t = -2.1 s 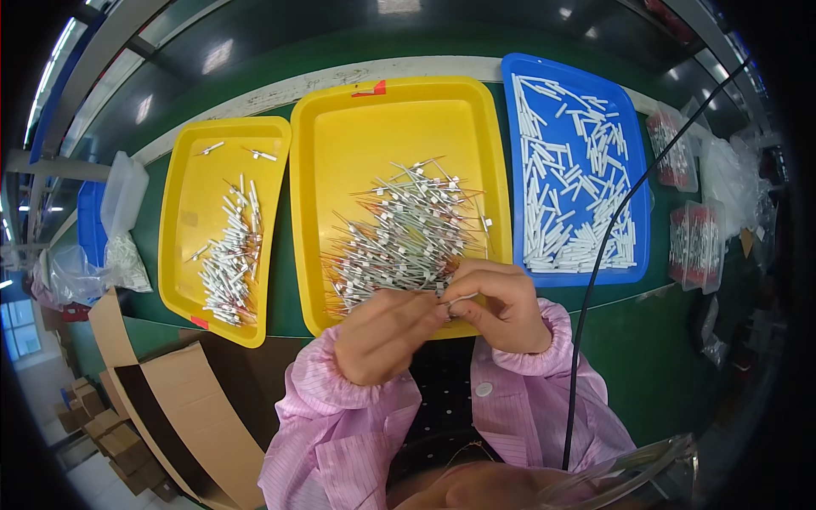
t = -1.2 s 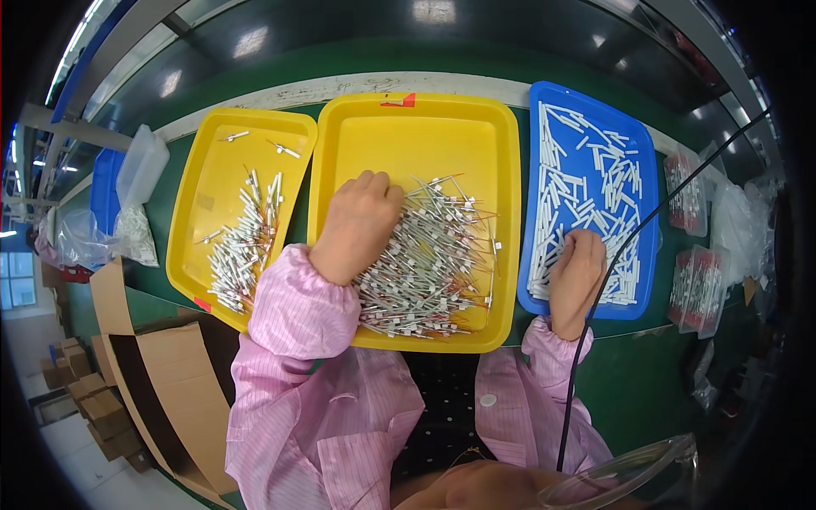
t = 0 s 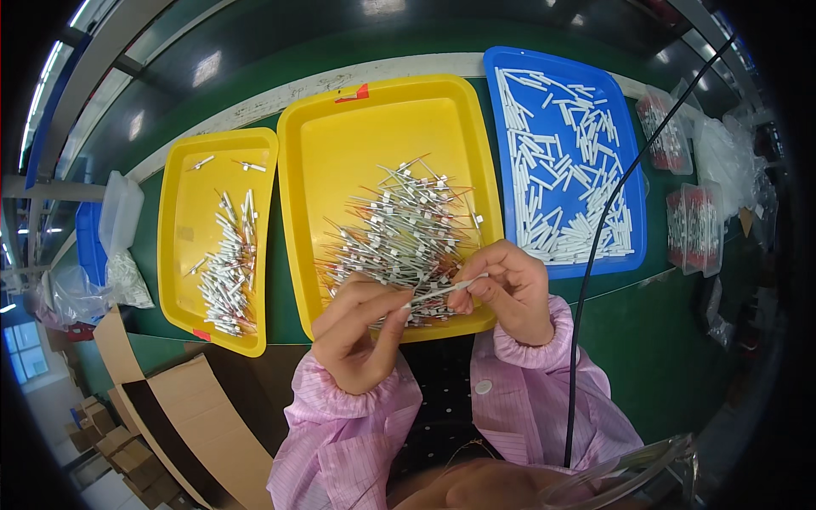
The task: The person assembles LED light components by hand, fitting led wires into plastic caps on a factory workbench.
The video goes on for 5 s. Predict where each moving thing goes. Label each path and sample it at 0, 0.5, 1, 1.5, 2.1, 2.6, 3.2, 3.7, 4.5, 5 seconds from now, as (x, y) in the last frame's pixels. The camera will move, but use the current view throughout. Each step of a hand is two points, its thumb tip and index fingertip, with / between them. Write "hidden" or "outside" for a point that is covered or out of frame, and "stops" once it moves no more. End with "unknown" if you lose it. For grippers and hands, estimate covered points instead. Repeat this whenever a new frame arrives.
white wired LED component: (423, 298) (433, 312) (433, 308) hidden hidden hidden hidden hidden hidden hidden
white plastic sleeve: (469, 282) (446, 310) hidden hidden hidden hidden hidden hidden hidden hidden
white wired LED component: hidden hidden hidden hidden hidden hidden (363, 290) (430, 294) (437, 312) hidden
white plastic sleeve: hidden hidden hidden hidden hidden (557, 193) (438, 289) (462, 281) (462, 303) hidden
left hand: (401, 306)/(403, 290) (424, 324)/(428, 304) (416, 322)/(420, 302) (332, 279)/(332, 263) (383, 258)/(379, 240) (377, 254)/(377, 244) (360, 295)/(359, 275) (408, 308)/(424, 284) (419, 336)/(426, 316) (245, 248)/(236, 247)
right hand: (473, 282)/(465, 274) (453, 306)/(455, 298) (443, 307)/(446, 300) (479, 250)/(481, 235) (545, 201)/(543, 196) (558, 204)/(555, 197) (439, 290)/(438, 277) (462, 283)/(457, 267) (443, 322)/(443, 315) (467, 279)/(462, 262)

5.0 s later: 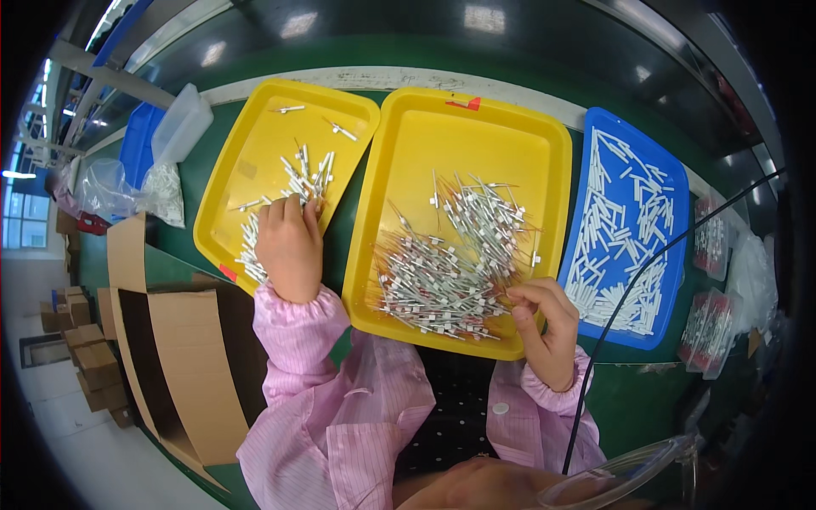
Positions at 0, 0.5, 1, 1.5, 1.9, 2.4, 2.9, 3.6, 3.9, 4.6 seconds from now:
white plastic sleeve: hidden hidden hidden (512, 307) (485, 331) hidden hidden hidden hidden hidden
white wired LED component: (435, 199) (435, 199) (435, 199) (435, 199) (435, 199) (435, 199) (441, 225) (450, 269) (463, 301) (470, 319)
white plastic sleeve: hidden hidden hidden hidden hidden hidden hidden (543, 276) (508, 296) (507, 326)
left hand: (309, 203)/(301, 199) (361, 216)/(369, 195) (397, 241)/(405, 226) (446, 312)/(457, 301) (456, 336)/(465, 321) (306, 214)/(297, 199) (437, 191)/(425, 192) (440, 271)/(452, 253) (440, 306)/(449, 290) (443, 321)/(454, 308)
right hand: (516, 306)/(517, 290) (601, 273)/(615, 249) (618, 265)/(621, 255) (512, 305)/(516, 296) (494, 334)/(496, 327) (584, 268)/(598, 250) (592, 258)/(595, 258) (549, 283)/(555, 268) (515, 298)/(512, 286) (514, 327)/(517, 315)

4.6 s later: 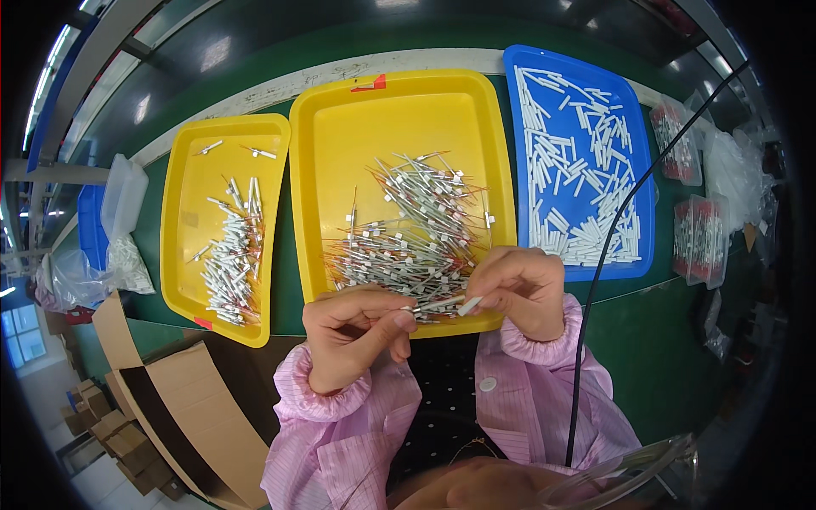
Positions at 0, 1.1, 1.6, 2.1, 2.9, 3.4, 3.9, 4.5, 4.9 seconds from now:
white wired LED component: hidden hidden hidden hidden (404, 308) (437, 312) hidden hidden hidden
left hand: (402, 317)/(408, 301) (427, 328)/(447, 306) (321, 214)/(313, 217) (377, 249)/(381, 224) (383, 312)/(393, 299) (422, 327)/(432, 322) (290, 227)/(286, 224) (368, 239)/(374, 231) (387, 286)/(387, 272)
right hand: (477, 303)/(475, 290) (455, 304)/(450, 294) (546, 213)/(544, 195) (535, 226)/(542, 226) (462, 304)/(457, 293) (445, 331)/(443, 309) (554, 209)/(559, 192) (550, 198)/(553, 193) (542, 209)/(540, 206)

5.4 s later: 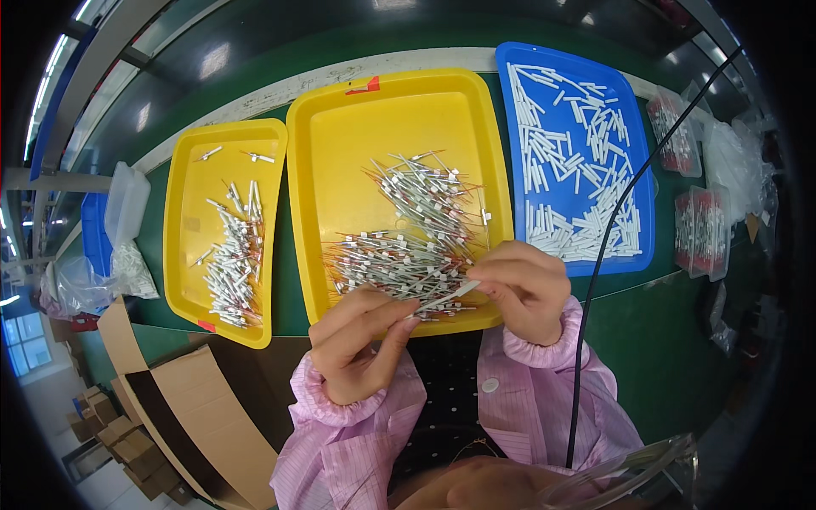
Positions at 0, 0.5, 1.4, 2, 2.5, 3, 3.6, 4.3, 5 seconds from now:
white plastic sleeve: (467, 287) (464, 305) hidden hidden hidden hidden hidden hidden hidden
white wired LED component: hidden hidden hidden (423, 298) (433, 319) hidden hidden hidden hidden
white plastic sleeve: hidden hidden (545, 214) (475, 274) (456, 311) hidden hidden hidden hidden
white plastic sleeve: hidden hidden hidden hidden hidden hidden hidden (521, 213) (452, 265)
left hand: (407, 315)/(409, 299) (421, 318)/(431, 320) (374, 240)/(374, 235) (400, 306)/(405, 291) (421, 316)/(427, 312) (226, 224)/(221, 226) (360, 260)/(359, 251) (354, 266)/(358, 250) (380, 284)/(379, 270)
right hand: (478, 284)/(473, 271) (450, 314)/(446, 309) (547, 222)/(548, 202) (472, 272)/(480, 259) (457, 309)/(459, 300) (550, 208)/(561, 188) (562, 193)/(567, 192) (521, 229)/(513, 210) (451, 270)/(452, 259)

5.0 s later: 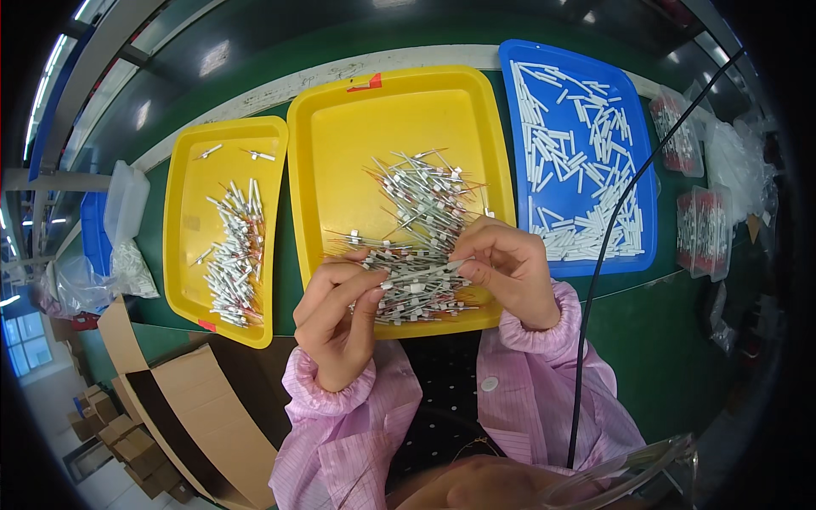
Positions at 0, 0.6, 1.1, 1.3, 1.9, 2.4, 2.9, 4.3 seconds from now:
white wired LED component: (403, 279) (430, 302) (386, 271) (391, 278) (384, 286) (384, 289) (404, 298) hidden
white plastic sleeve: (455, 265) (440, 299) (407, 253) (416, 263) (410, 271) (414, 275) (434, 284) hidden
white plastic sleeve: hidden hidden hidden hidden (491, 273) (488, 278) (454, 293) hidden
left hand: (382, 284)/(382, 271) (418, 314)/(419, 301) (373, 277)/(372, 264) (383, 287)/(382, 270) (372, 294)/(376, 276) (371, 295)/(375, 280) (394, 308)/(402, 287) (304, 209)/(299, 197)
right hand: (454, 270)/(456, 259) (445, 299)/(442, 287) (554, 218)/(558, 218) (558, 204)/(565, 197) (498, 278)/(502, 264) (501, 277)/(502, 266) (478, 295)/(470, 283) (556, 213)/(556, 187)

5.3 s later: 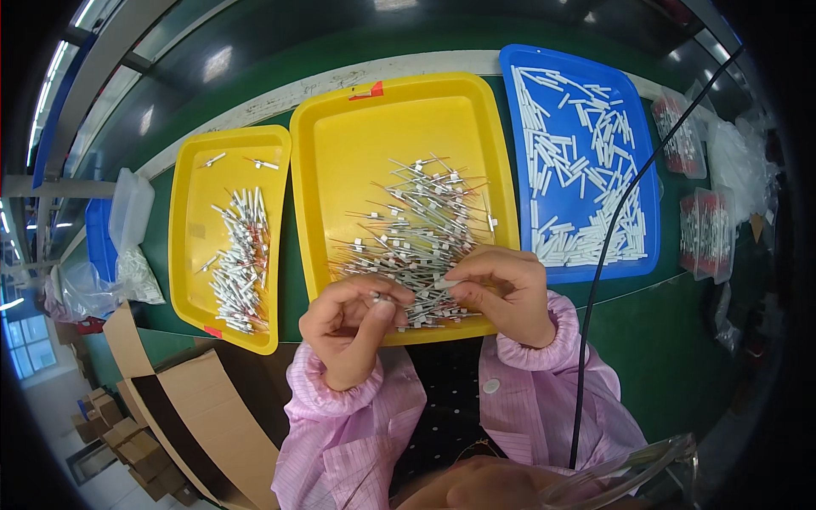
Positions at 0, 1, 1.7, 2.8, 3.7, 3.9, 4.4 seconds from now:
white wired LED component: (381, 297) (443, 318) hidden hidden hidden hidden hidden
white plastic sleeve: (447, 283) (460, 311) hidden hidden hidden hidden hidden
white wired LED component: hidden hidden hidden (412, 309) (418, 327) (423, 324) (444, 312)
white plastic sleeve: hidden hidden hidden (461, 289) (464, 314) (458, 321) (463, 300)
left hand: (383, 306)/(377, 285) (436, 332)/(433, 324) (375, 233)/(377, 222) (397, 316)/(395, 302) (394, 330)/(401, 319) (403, 332)/(409, 318) (429, 335)/(440, 318)
right hand: (452, 286)/(450, 273) (452, 319)/(447, 307) (557, 218)/(560, 212) (465, 289)/(459, 277) (472, 309)/(466, 297) (468, 317)/(464, 305) (453, 317)/(450, 305)

